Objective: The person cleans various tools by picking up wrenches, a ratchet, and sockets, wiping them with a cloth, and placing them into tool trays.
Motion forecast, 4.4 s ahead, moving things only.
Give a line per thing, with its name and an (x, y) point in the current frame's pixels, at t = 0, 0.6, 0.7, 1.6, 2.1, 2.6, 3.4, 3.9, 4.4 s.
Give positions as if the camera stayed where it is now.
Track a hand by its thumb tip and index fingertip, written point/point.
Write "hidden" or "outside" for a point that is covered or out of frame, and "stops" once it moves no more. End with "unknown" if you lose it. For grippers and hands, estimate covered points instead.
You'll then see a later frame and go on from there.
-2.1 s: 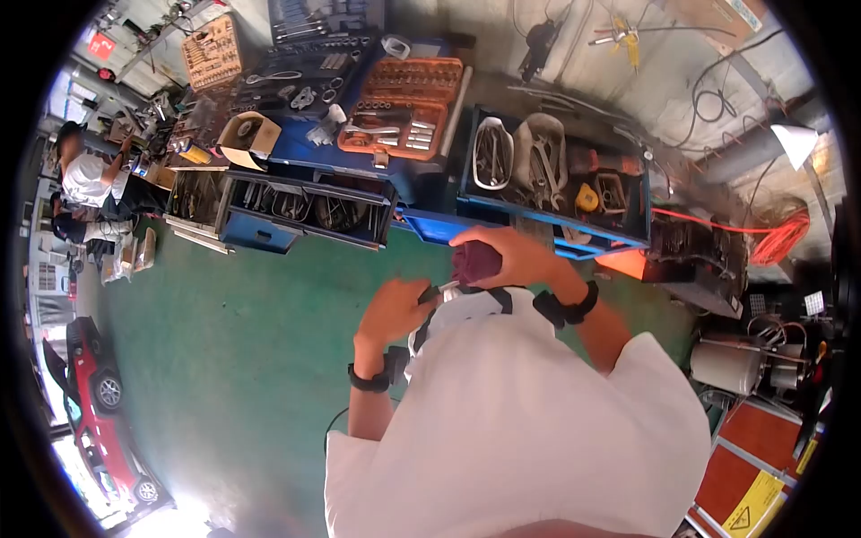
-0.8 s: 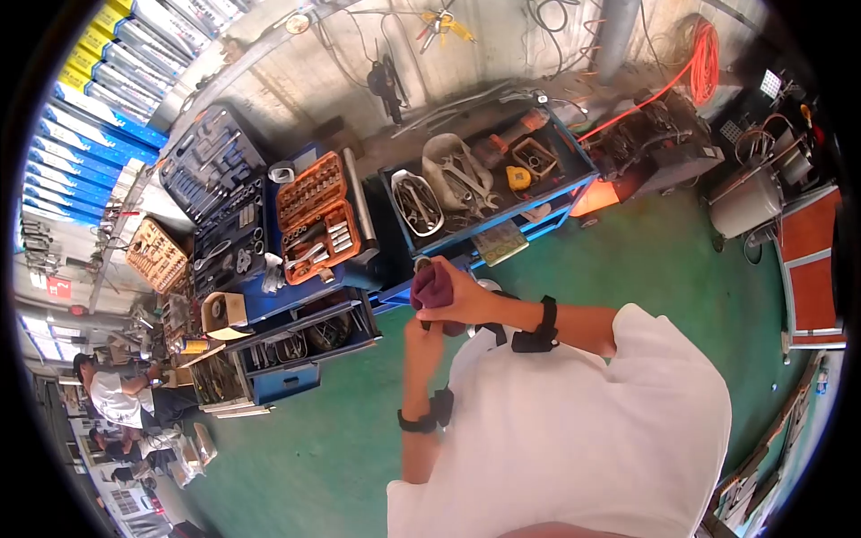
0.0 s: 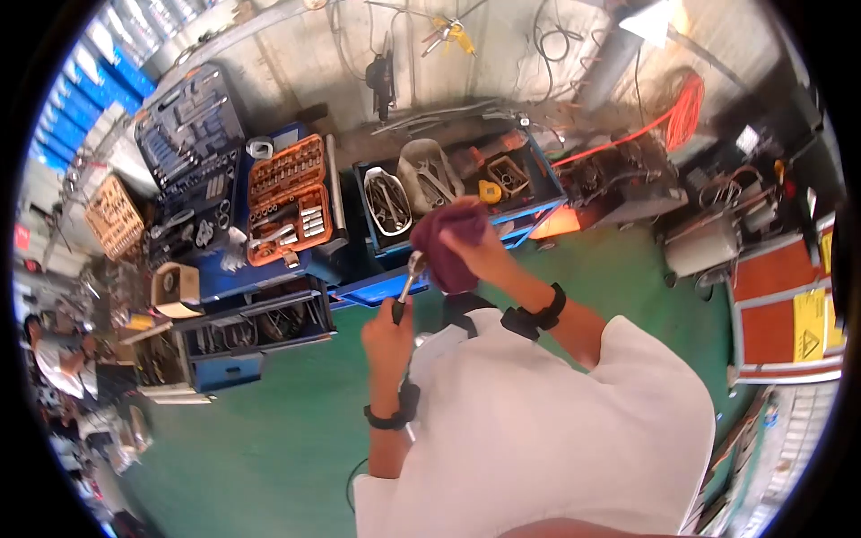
maroon cloth: (448, 242) (420, 268) (427, 261) (442, 244) (459, 227) (466, 246) (466, 253) (471, 221) (473, 231)
ratchet wrench with black handle: (406, 288) (390, 296) (396, 292) (414, 285) (386, 281) (417, 290) (426, 282) (424, 261) (427, 262)
left hand: (407, 306)/(398, 315) (397, 311)/(382, 328) (401, 307)/(386, 324) (420, 302)/(406, 313) (398, 301)/(396, 317) (422, 309)/(411, 316) (432, 304)/(420, 313) (429, 291)/(411, 293) (417, 285)/(399, 275)
right hand: (434, 247)/(441, 214) (412, 276)/(412, 235) (416, 279)/(417, 236) (425, 258)/(446, 216) (447, 235)/(469, 194) (448, 265)/(468, 208) (456, 240)/(467, 211) (450, 235)/(482, 197) (475, 218)/(450, 197)

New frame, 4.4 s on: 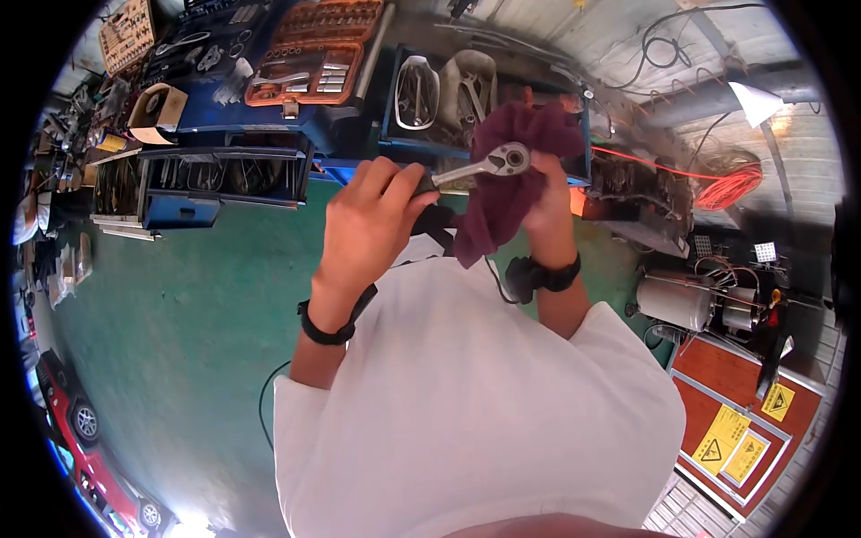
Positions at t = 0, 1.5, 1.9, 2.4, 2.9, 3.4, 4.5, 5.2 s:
maroon cloth: (518, 168) (493, 136) (397, 183) (341, 182) (363, 187) (347, 245) (401, 151) (405, 94)
ratchet wrench with black handle: (455, 175) (433, 182) (376, 134) (302, 155) (323, 175) (313, 246) (360, 166) (356, 97)
left hand: (429, 195)/(416, 174) (414, 198)/(435, 228) (356, 183)/(376, 201) (343, 205)/(351, 178) (330, 227)/(314, 197) (328, 257)/(309, 227) (348, 188)/(309, 185) (374, 106)/(348, 90)
right hand: (529, 156)/(511, 120) (491, 140)/(504, 99) (380, 205)/(403, 168) (338, 213)/(331, 177) (352, 203)/(359, 171) (360, 257)/(342, 233) (419, 178)/(391, 131) (398, 119)/(370, 67)

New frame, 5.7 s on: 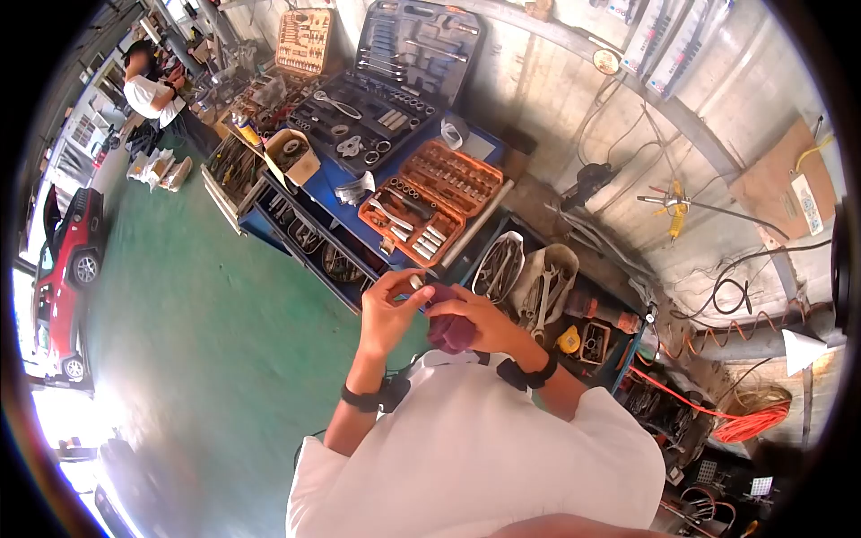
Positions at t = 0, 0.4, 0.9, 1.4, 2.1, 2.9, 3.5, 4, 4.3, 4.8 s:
maroon cloth: (451, 323) (442, 309) (443, 319) (451, 325) (486, 344) (516, 313) (512, 301) (502, 330) (411, 344) (352, 310)
ratchet wrench with black handle: (422, 289) (414, 282) (416, 304) (423, 309) (465, 327) hidden hidden hidden hidden hidden
left hand: (429, 292)/(420, 274) (416, 276)/(407, 266) (416, 301)/(405, 288) (423, 308)/(413, 296) (469, 317)/(463, 298) (403, 313)/(405, 308) (362, 325)/(367, 321) (323, 320)/(330, 317) (314, 280)/(315, 283) (295, 261)/(294, 266)
right hand: (447, 344)/(428, 312) (439, 331)/(428, 304) (444, 339)/(429, 323) (452, 344)/(434, 325) (475, 344)/(465, 337) (500, 288)/(504, 296) (498, 287)/(508, 290) (483, 310)/(497, 306) (394, 336)/(403, 321) (338, 306)/(350, 285)

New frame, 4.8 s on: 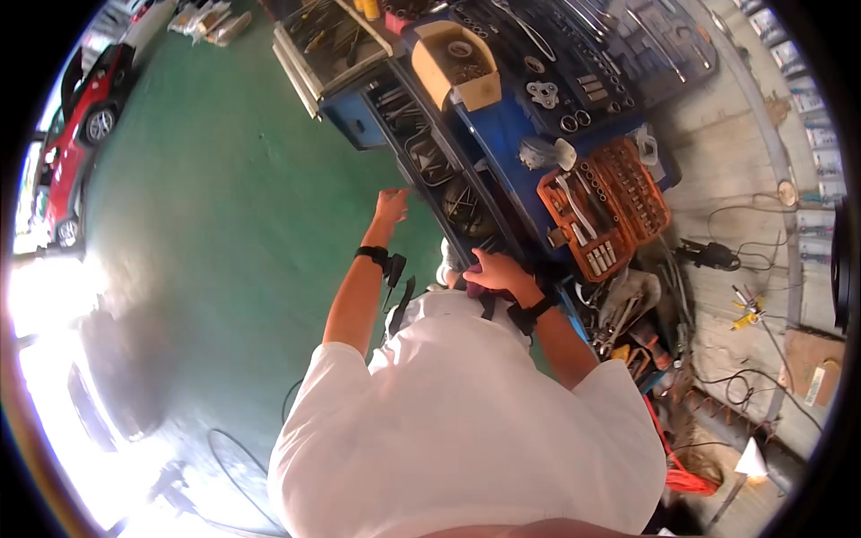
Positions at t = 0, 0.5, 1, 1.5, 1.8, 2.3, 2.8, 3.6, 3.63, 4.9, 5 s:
maroon cloth: (476, 280) (478, 275) (458, 280) (440, 285) (435, 282) (435, 280) (435, 280) (436, 247) (436, 244) (385, 195) (371, 188)
left hand: (406, 188)/(396, 189) (409, 169)/(408, 149) (393, 174)/(406, 166) (383, 141)/(390, 135) (396, 121)/(397, 109) (401, 123)/(394, 117) (399, 125)/(395, 120) (399, 125)/(397, 115) (399, 124)/(397, 115) (402, 158)/(416, 160) (404, 155)/(418, 158)
right hand: (466, 274)/(477, 247) (469, 269)/(474, 258) (455, 260)/(459, 265) (440, 265)/(447, 274) (440, 265)/(446, 274) (441, 262)/(445, 270) (441, 263)/(448, 271) (448, 223)/(456, 235) (448, 219)/(457, 230) (412, 170)/(413, 170) (402, 162)/(403, 161)

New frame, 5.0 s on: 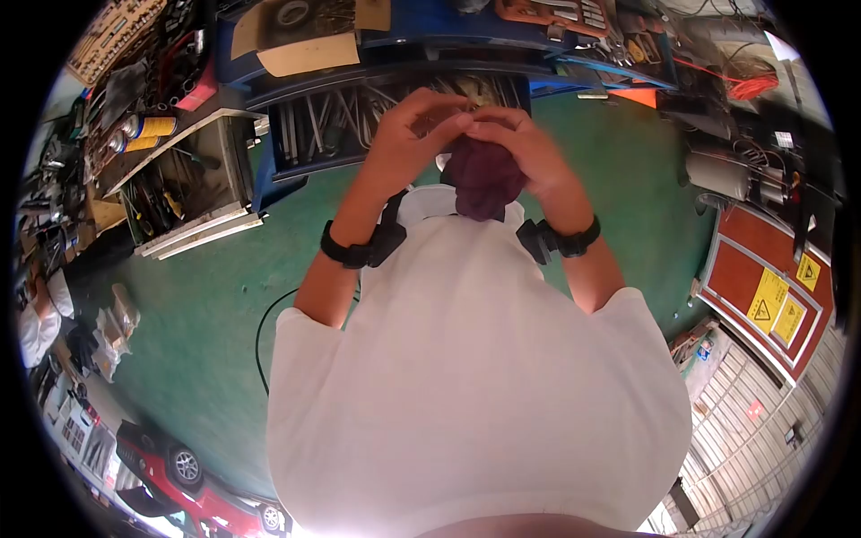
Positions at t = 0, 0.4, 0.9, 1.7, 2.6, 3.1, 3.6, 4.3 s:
maroon cloth: (483, 176) (545, 171) (575, 119) (584, 136) (647, 112) (639, 162) (611, 156) (618, 151)
thin metal hex key: (471, 114) (495, 84) (554, 102) (565, 155) (602, 153) (635, 146) (600, 168) (600, 153)
left hand: (463, 120)/(466, 106) (495, 96)/(497, 102) (548, 131)/(538, 119) (562, 172)/(551, 168) (592, 184)/(581, 178) (626, 177)/(616, 169) (602, 180)/(581, 175) (603, 148)/(593, 142)
right hand: (474, 126)/(461, 125) (534, 134)/(516, 127) (582, 120)/(583, 67) (589, 135)/(602, 99) (665, 103)/(671, 87) (649, 168)/(649, 126) (601, 170)/(615, 145) (601, 167)/(624, 153)

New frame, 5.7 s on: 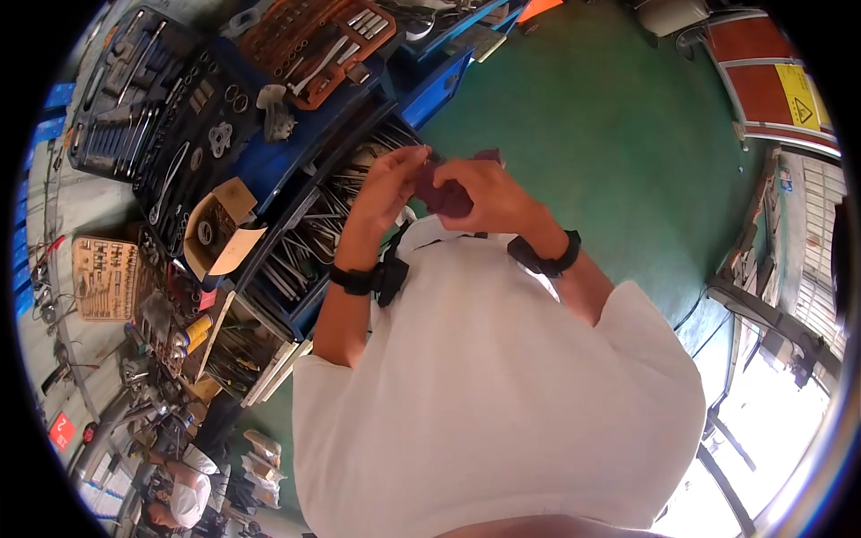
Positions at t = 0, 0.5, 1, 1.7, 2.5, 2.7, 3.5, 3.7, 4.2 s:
maroon cloth: (447, 190) (493, 178) (501, 200) (484, 181) (386, 222) (393, 251) (344, 282) (354, 276) (308, 319)
thin metal hex key: (430, 159) (368, 199) hidden hidden hidden hidden hidden hidden hidden
left hand: (420, 150)/(429, 152) (365, 180)/(366, 183) (363, 178)/(354, 172) (366, 193)/(356, 181) (395, 238)/(374, 219) (382, 258)/(375, 246) (342, 280)/(333, 282) (336, 286)/(345, 267) (293, 328)/(301, 316)
right hand: (446, 215)/(441, 183) (490, 191)/(494, 162) (496, 213)/(500, 187) (480, 197)/(482, 169) (395, 220)/(376, 204) (412, 211)/(403, 204) (443, 173)/(427, 164) (437, 169)/(428, 163) (436, 170)/(429, 164)

